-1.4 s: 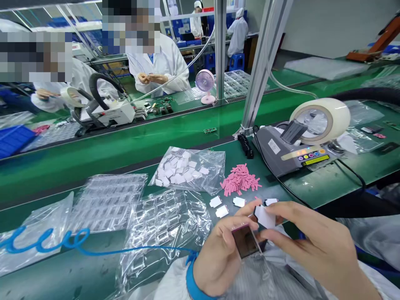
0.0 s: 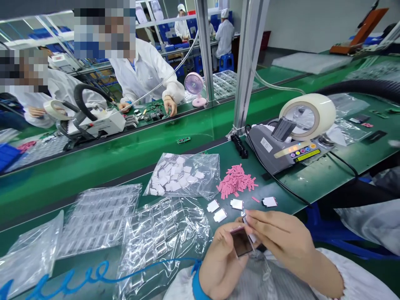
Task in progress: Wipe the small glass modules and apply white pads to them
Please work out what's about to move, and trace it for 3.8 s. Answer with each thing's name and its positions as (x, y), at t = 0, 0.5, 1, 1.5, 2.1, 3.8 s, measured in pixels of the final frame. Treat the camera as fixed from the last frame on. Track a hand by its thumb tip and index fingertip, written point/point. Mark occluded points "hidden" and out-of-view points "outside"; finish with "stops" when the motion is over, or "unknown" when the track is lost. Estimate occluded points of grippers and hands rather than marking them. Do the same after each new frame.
small square glass module: (241, 242) (220, 227) (232, 231) (239, 231) hidden hidden
white pad: (245, 217) (237, 218) (246, 217) (270, 210) (252, 249) (251, 260)
left hand: (228, 232)/(247, 233) (207, 216)/(228, 218) (216, 220)/(241, 222) (224, 214)/(250, 226) (242, 220)/(262, 227) (244, 243)/(264, 251)
right hand: (258, 229)/(247, 224) (262, 219)/(262, 230) (256, 208)/(248, 221) (272, 218)/(267, 213) (267, 268)/(249, 258) (272, 274)/(255, 268)

